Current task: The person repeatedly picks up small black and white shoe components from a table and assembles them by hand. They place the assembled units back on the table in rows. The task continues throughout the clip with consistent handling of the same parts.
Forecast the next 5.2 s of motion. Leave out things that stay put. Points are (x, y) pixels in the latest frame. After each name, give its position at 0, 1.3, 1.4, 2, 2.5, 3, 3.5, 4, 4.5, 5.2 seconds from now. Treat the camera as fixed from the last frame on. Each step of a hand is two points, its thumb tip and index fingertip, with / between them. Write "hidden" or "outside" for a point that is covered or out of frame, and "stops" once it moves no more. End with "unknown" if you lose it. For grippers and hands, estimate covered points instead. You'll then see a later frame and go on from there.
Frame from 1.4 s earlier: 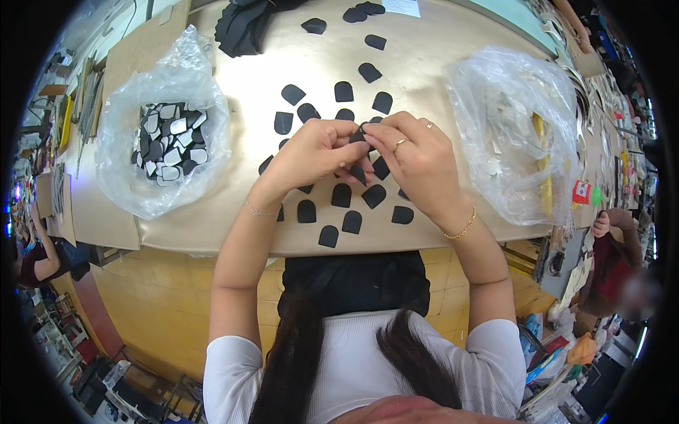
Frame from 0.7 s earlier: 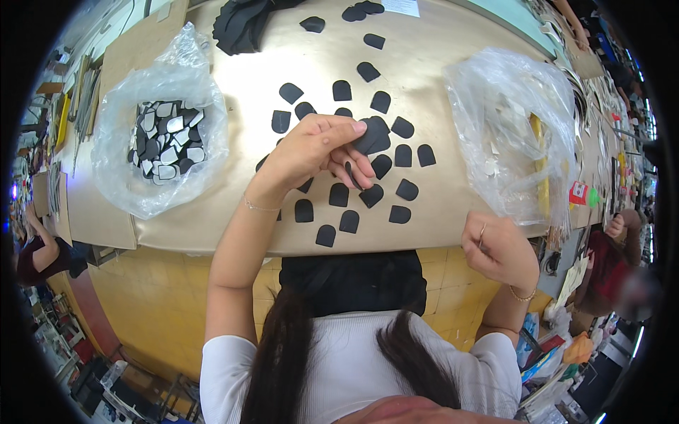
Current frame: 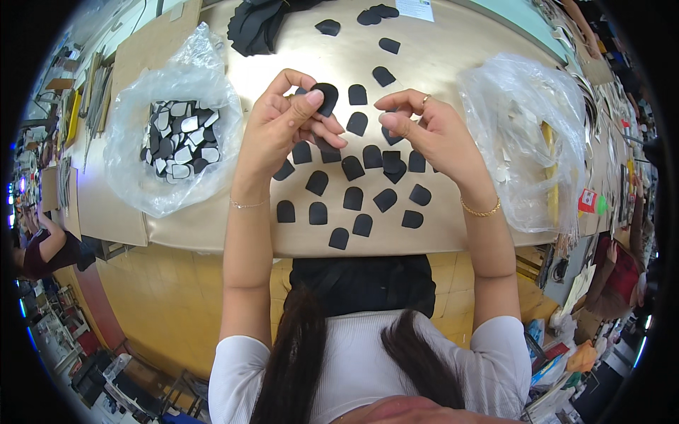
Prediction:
black rounded shoe piece: (325, 98) (324, 108) (305, 94) (272, 131) stops
black rounded shoe piece: (324, 144) (314, 143) (291, 144) (266, 166) (283, 147) (381, 189) (439, 157) stops
black rounded shoe piece: (392, 161) (406, 128) (391, 122) (332, 87) (335, 94) stops
black rounded shoe piece: (328, 28) (328, 28) (328, 28) (328, 28) (328, 28) (328, 28) (328, 28) (332, 24) (320, 46) (321, 82)
left hand: (317, 88)/(316, 86) (325, 104)/(317, 107) (304, 94)/(298, 100) (275, 127)/(263, 147) (252, 122)/(256, 120) (307, 155)/(313, 153) (320, 141)/(320, 134) (337, 25)/(316, 11) (321, 46)/(317, 30) (315, 81)/(315, 67)
right hand: (388, 118)/(390, 121) (411, 134)/(408, 126) (402, 122)/(397, 113) (345, 87)/(338, 86) (335, 122)/(328, 106) (380, 189)/(382, 179) (395, 182)/(401, 176) (393, 41)/(399, 37) (432, 92)/(428, 87) (326, 94)/(325, 71)

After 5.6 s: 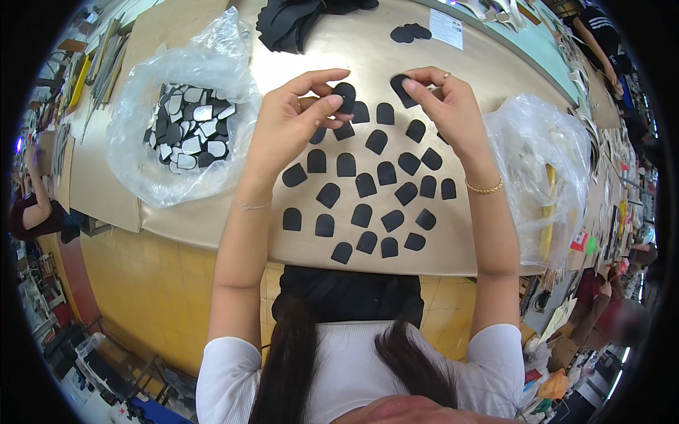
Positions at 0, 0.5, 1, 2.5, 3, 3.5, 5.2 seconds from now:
black rounded shoe piece: (344, 98) (351, 139) (334, 86) hidden hidden hidden (336, 85)
black rounded shoe piece: (404, 90) (399, 142) stops
small bunch of black shoe pieces: (411, 33) (411, 33) (411, 33) (403, 83) (405, 95) (426, 99) (441, 76)
left hand: (346, 102)/(348, 86) (352, 132)/(354, 127) (330, 78)/(329, 72) (397, 83)/(392, 56) (353, 63)/(365, 59) (402, 69)/(397, 65) (306, 89)/(305, 89)
right hand: (404, 88)/(400, 81) (400, 133)/(405, 130) (423, 94)/(427, 92) (415, 87)/(413, 87) (419, 97)/(416, 97) (443, 99)/(436, 99) (447, 75)/(446, 78)

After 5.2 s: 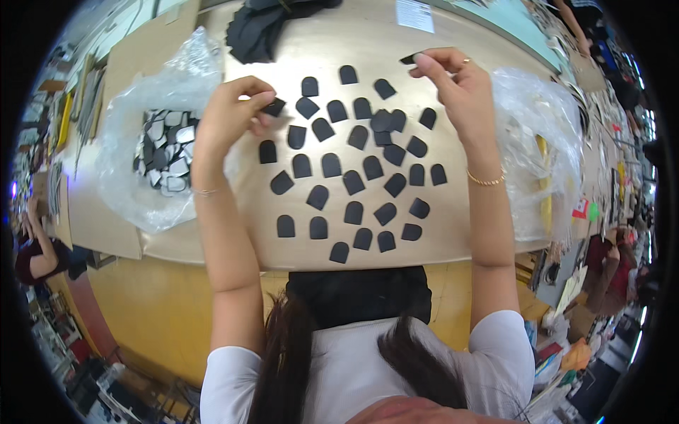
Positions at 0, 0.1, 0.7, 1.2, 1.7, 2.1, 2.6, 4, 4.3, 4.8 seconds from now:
small bunch of black shoe pieces: (412, 58) (411, 67) (374, 68) (348, 71) (348, 71) (348, 71) (348, 71) (348, 71) (348, 71) hidden
black rounded shoe piece: (382, 121) (382, 121) (381, 117) (381, 119) (399, 105) (396, 122) (364, 165) hidden hidden hidden
white rounded insert: hidden hidden hidden hidden hidden hidden hidden (450, 242) (439, 250) (420, 256)
left hand: (281, 93)/(281, 93) (274, 98)/(275, 98) (325, 100)/(330, 85) (369, 147)/(380, 138) (375, 142)/(383, 130) (388, 115)/(389, 129) (351, 152)/(353, 129) (391, 260)/(398, 243) (391, 267)/(399, 250) (389, 278)/(400, 256)
right hand: (418, 57)/(418, 60) (422, 63)/(418, 68) (396, 114)/(398, 100) (392, 121)/(397, 106) (406, 102)/(414, 98) (396, 136)/(407, 130) (480, 160)/(470, 150) (435, 233)/(433, 213) (433, 232)/(443, 202) (418, 241)/(418, 237)

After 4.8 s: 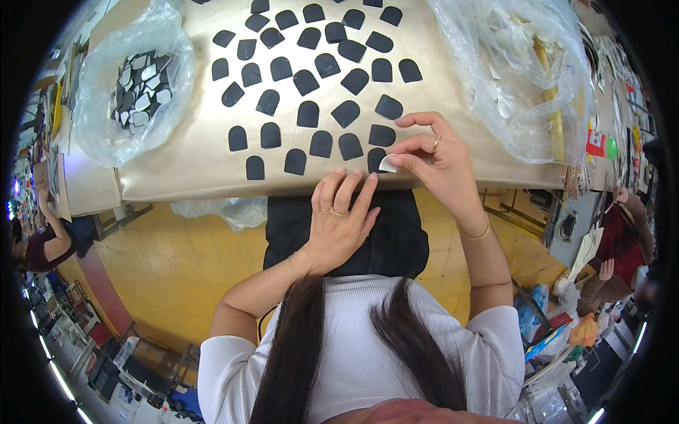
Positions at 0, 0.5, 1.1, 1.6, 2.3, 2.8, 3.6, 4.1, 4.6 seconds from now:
white rounded insert: (388, 164) (379, 165) (378, 165) stops
white rounded insert: hidden hidden hidden hidden (390, 130) (350, 149) stops
left hand: (371, 210)/(376, 177) (372, 212)/(377, 178) (372, 211)/(379, 179) (369, 206)/(380, 175) (376, 212)/(382, 178) (366, 214)/(362, 169) (367, 212)/(361, 166) (353, 203)/(356, 162) (365, 207)/(368, 171)
right hand: (395, 155)/(393, 150) (381, 160)/(382, 156) (376, 160)/(378, 157) (383, 156)/(387, 143) (402, 129)/(403, 130) (354, 144)/(355, 144) (354, 149)/(355, 147) (350, 145)/(356, 138) (387, 161)/(383, 145)

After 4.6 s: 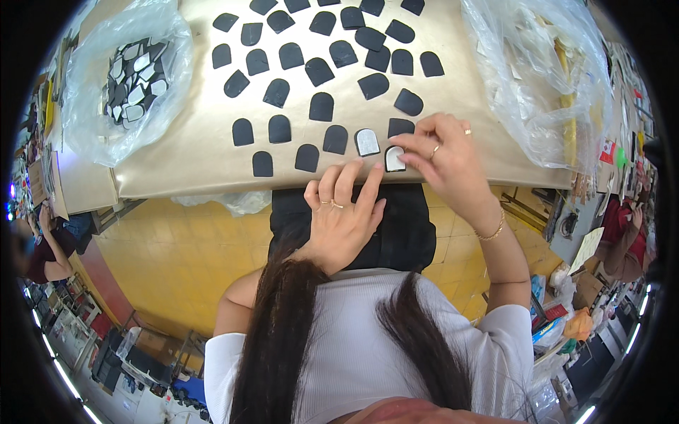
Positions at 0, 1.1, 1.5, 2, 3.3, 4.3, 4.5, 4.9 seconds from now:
white rounded insert: hidden (396, 165) (347, 143) (336, 144) (340, 140) hidden hidden hidden
left hand: (377, 203)/(382, 167) (378, 208)/(393, 183) (375, 207)/(378, 176) (353, 197)/(341, 157) (355, 192)/(350, 152) (337, 208)/(326, 177) (340, 205)/(325, 172) (332, 200)/(319, 168)
right hand: (403, 158)/(400, 142) (409, 174)/(407, 167) (365, 142)/(364, 135) (343, 137)/(345, 133) (353, 140)/(345, 129) (321, 152)/(320, 144) (319, 150)/(319, 144) (318, 147)/(316, 135)

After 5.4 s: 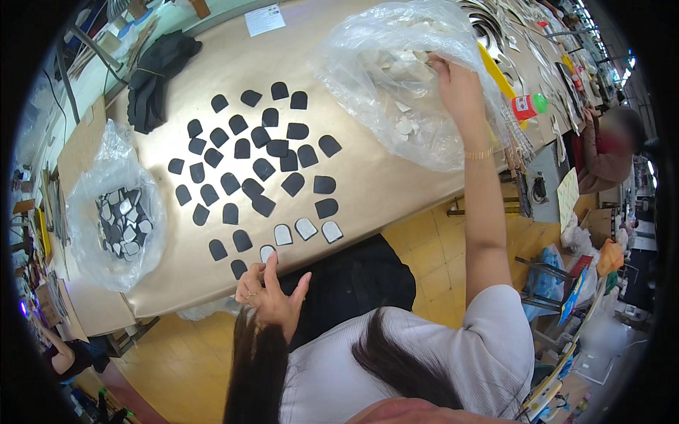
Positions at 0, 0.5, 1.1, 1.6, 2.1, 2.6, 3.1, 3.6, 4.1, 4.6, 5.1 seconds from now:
small stack of white inserts: hidden (423, 68) (330, 199) (295, 242) (291, 274) (283, 270) (273, 278) (251, 284) (254, 267) (260, 265) hidden
white rounded insert: hidden hidden hidden hidden hidden (246, 243) (254, 260) (260, 260) (260, 238) (280, 257) (301, 266)
left hand: (302, 279)/(272, 254) (308, 276)/(281, 254) (321, 249)/(303, 212) (299, 250)/(294, 232) (293, 277)/(288, 273) (285, 274)/(276, 271) (279, 278)/(268, 275) (263, 273)/(256, 257) (275, 264)/(248, 240) (280, 267)/(275, 256) (286, 264)/(298, 275)
right hand: (426, 67)/(428, 58) (422, 73)/(429, 73) (338, 190)/(327, 168) (303, 239)/(282, 233) (266, 231)/(262, 227) (250, 237)/(245, 232) (272, 263)/(257, 265) (273, 263)/(261, 265) (271, 253)/(262, 248) (290, 262)/(285, 259) (328, 271)/(307, 259)

